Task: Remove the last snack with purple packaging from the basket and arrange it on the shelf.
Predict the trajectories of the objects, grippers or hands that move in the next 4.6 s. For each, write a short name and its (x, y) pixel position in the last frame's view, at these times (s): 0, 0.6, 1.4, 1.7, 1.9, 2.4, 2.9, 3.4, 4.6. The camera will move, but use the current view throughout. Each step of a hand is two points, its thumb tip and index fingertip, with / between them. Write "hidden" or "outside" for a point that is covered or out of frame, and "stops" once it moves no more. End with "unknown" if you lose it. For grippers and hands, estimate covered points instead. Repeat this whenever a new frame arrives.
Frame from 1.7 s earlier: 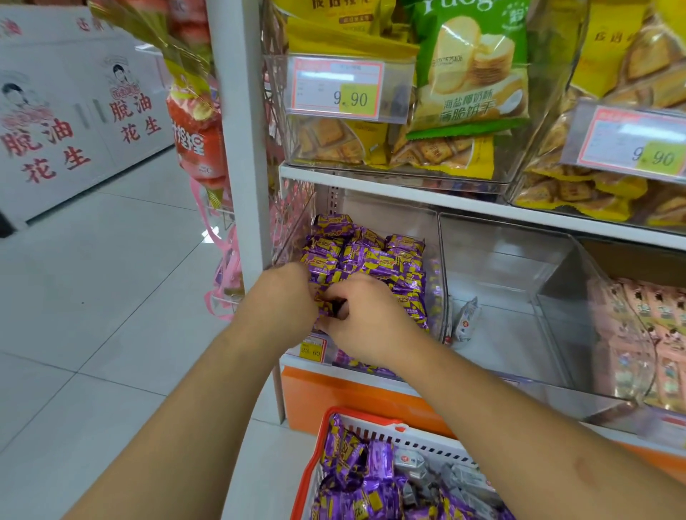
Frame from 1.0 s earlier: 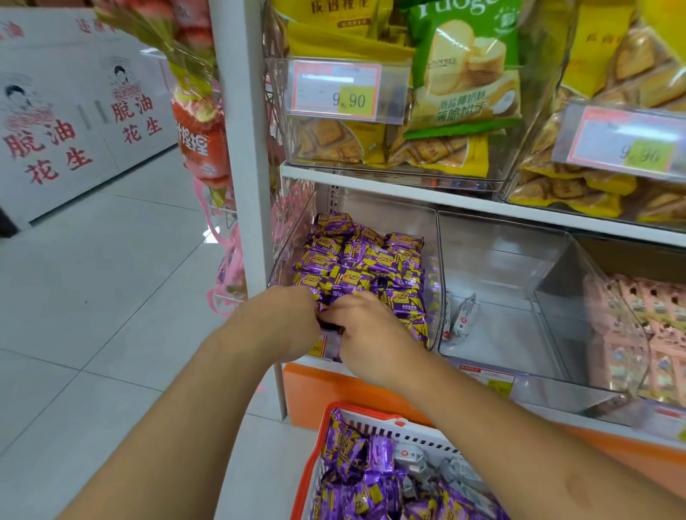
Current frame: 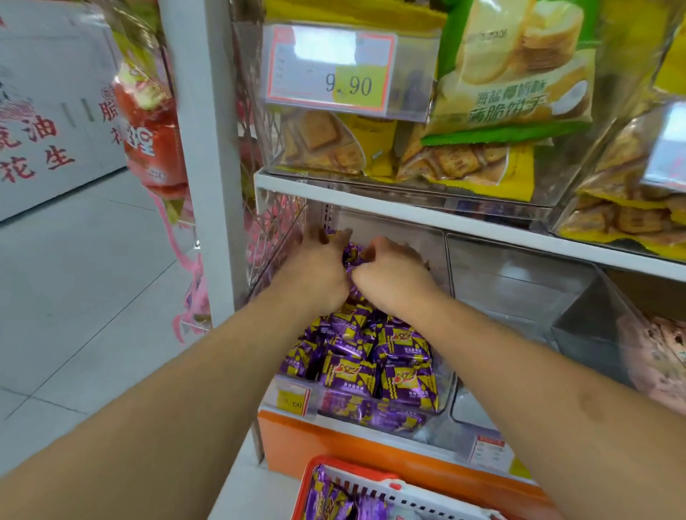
purple and yellow snack packet: (326, 243) (326, 243) (316, 238) (326, 230) (338, 229) (318, 241) (313, 243) (324, 243) (324, 243)
purple and yellow snack packet: hidden hidden hidden hidden hidden hidden hidden (357, 279) (371, 278)
left hand: (343, 273)/(343, 233) (329, 272)/(334, 263) (330, 275)/(337, 232) (332, 268)/(342, 252) (318, 241)/(314, 252) (338, 254)/(340, 256) (320, 285)/(329, 278) (332, 280)/(343, 260) (356, 269)/(358, 269)
right hand: (359, 273)/(369, 254) (376, 300)/(376, 263) (333, 239)/(328, 238) (333, 241)/(338, 239) (354, 236)/(357, 235) (325, 246)/(339, 250) (329, 247)/(322, 230) (380, 285)/(366, 264) (383, 306)/(362, 256)

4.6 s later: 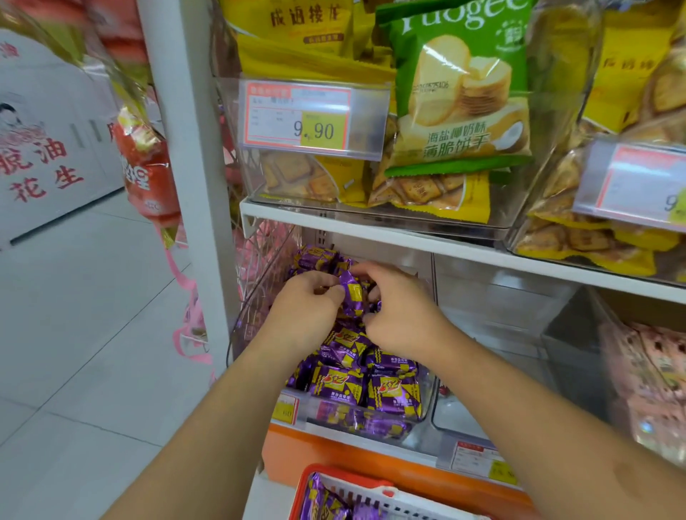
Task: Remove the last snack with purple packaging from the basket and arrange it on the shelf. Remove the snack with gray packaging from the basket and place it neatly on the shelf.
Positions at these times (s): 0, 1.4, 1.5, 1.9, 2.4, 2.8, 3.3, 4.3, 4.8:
purple and yellow snack packet: (353, 294) (356, 263) stops
left hand: (341, 284)/(344, 284) (330, 292)/(347, 271) (317, 303)/(336, 279) (311, 327)/(322, 311) (353, 300)/(364, 271) (373, 302)/(386, 276) (374, 300)/(390, 276) outside outside
right hand: (369, 318)/(349, 271) (372, 277)/(356, 251) (377, 287)/(364, 263) (341, 349)/(350, 322) (385, 293)/(386, 259) (390, 261)/(389, 262) (394, 285)/(393, 274) outside outside

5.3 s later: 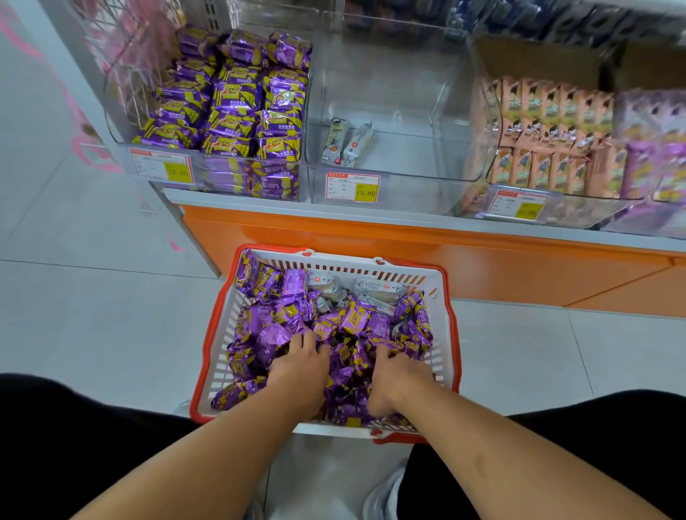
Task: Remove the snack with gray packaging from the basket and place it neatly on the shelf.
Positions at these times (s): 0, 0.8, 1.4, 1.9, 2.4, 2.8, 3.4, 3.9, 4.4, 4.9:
handful of purple snack packets: (348, 324) (349, 331) (307, 244) (213, 28) (231, 80) hidden hidden hidden hidden hidden
purple and yellow snack packet: hidden hidden hidden hidden hidden (243, 49) (224, 35) (264, 43) (275, 62) (262, 43)
left hand: (309, 394)/(317, 347) (331, 364)/(327, 340) (296, 243)/(298, 227) (214, 65)/(193, 28) (239, 132)/(220, 87) (195, 38)/(212, 31) (207, 17)/(203, 17) (243, 44)/(249, 60) (263, 62)/(280, 62) (267, 104)/(253, 85)
right hand: (379, 404)/(385, 350) (364, 352)/(361, 302) (324, 257)/(325, 227) (207, 37)/(220, 3) (231, 91)/(244, 65) (257, 39)/(247, 35) (241, 75)/(228, 17) (277, 72)/(282, 49) (291, 63)/(285, 46) (274, 106)/(269, 89)

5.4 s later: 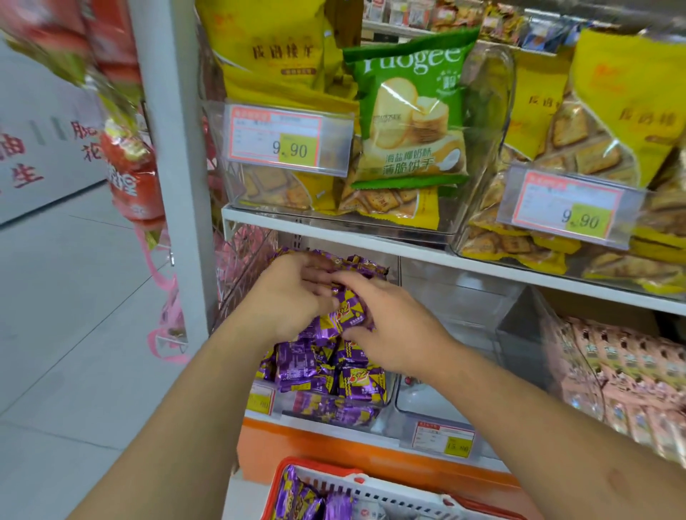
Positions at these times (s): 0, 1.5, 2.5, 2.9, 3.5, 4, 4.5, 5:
purple and yellow snack packet: (343, 312) (331, 284) hidden hidden hidden hidden hidden (319, 286)
purple and yellow snack packet: hidden hidden (348, 284) (323, 282) (306, 261) (290, 264) (295, 281) (281, 274)
left hand: (335, 307)/(332, 273) (305, 294)/(320, 281) (328, 268)/(325, 272) (311, 253)/(298, 260) (295, 256)/(295, 254) (286, 285)/(286, 296) (284, 288)/(301, 280) (263, 317)/(279, 297)
right hand: (346, 333)/(334, 277) (334, 306)/(351, 271) (356, 275)/(336, 284) (330, 272)/(325, 276) (304, 287)/(302, 253) (295, 285)/(301, 265) (311, 288)/(292, 279) (294, 334)/(276, 310)

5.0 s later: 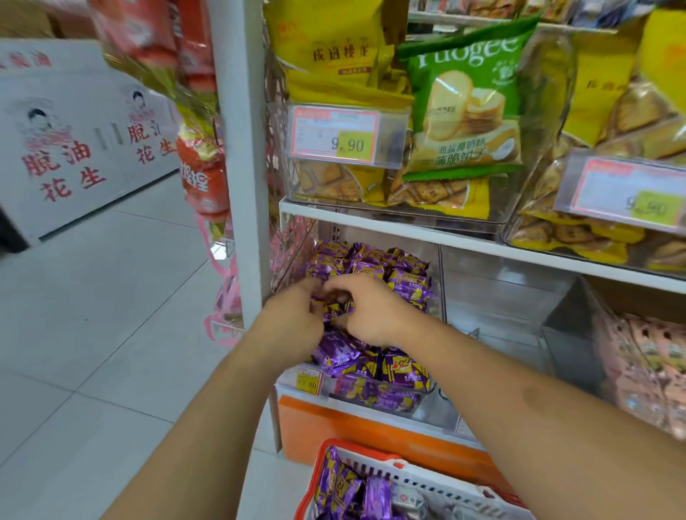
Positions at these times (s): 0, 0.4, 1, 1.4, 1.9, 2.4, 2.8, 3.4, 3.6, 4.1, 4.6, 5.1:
purple and yellow snack packet: (337, 351) (337, 351) (337, 351) (337, 351) (380, 313) (363, 295) stops
left hand: (311, 305)/(325, 286) (303, 313)/(316, 278) (321, 297)/(334, 282) (310, 317)/(334, 294) (355, 298)/(352, 292) (354, 286)/(336, 285) (369, 314)/(359, 277) (339, 318)/(354, 288) (348, 325)/(364, 286) (346, 321)/(360, 272) (405, 414)/(408, 390) outside
right hand: (338, 322)/(322, 299) (379, 295)/(370, 273) (335, 296)/(324, 287) (326, 336)/(337, 325) (392, 304)/(377, 304) (375, 295)/(378, 301) (376, 306)/(374, 279) (368, 301)/(377, 290) (372, 312)/(368, 293) (378, 321)/(371, 292) (439, 436)/(431, 423) outside

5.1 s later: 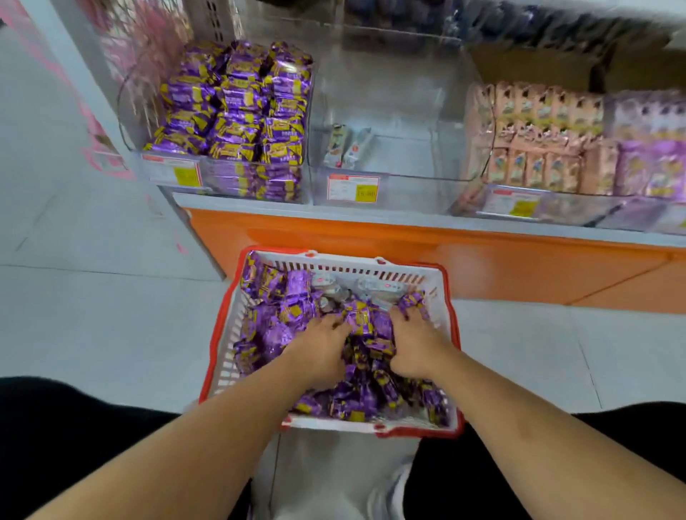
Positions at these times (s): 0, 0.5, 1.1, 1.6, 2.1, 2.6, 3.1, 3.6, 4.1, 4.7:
small bunch of purple snack packets: (364, 321) (364, 321) (369, 322) (370, 320) (343, 246) (246, 92) (268, 118) (276, 70) (284, 90) (278, 95)
left hand: (340, 363)/(344, 326) (350, 360)/(379, 303) (364, 335)/(378, 311) (364, 312)/(372, 312) (335, 196)/(347, 202) (186, 81)/(196, 89) (203, 129)/(214, 108) (239, 43)/(231, 47) (244, 90)/(262, 80) (232, 74)/(251, 90)
right hand: (397, 362)/(395, 309) (380, 363)/(395, 313) (387, 356)/(393, 329) (383, 345)/(385, 332) (335, 256)/(356, 240) (221, 79)/(242, 61) (237, 90)/(262, 89) (246, 69)/(259, 35) (284, 93)/(286, 78) (278, 102)/(272, 77)

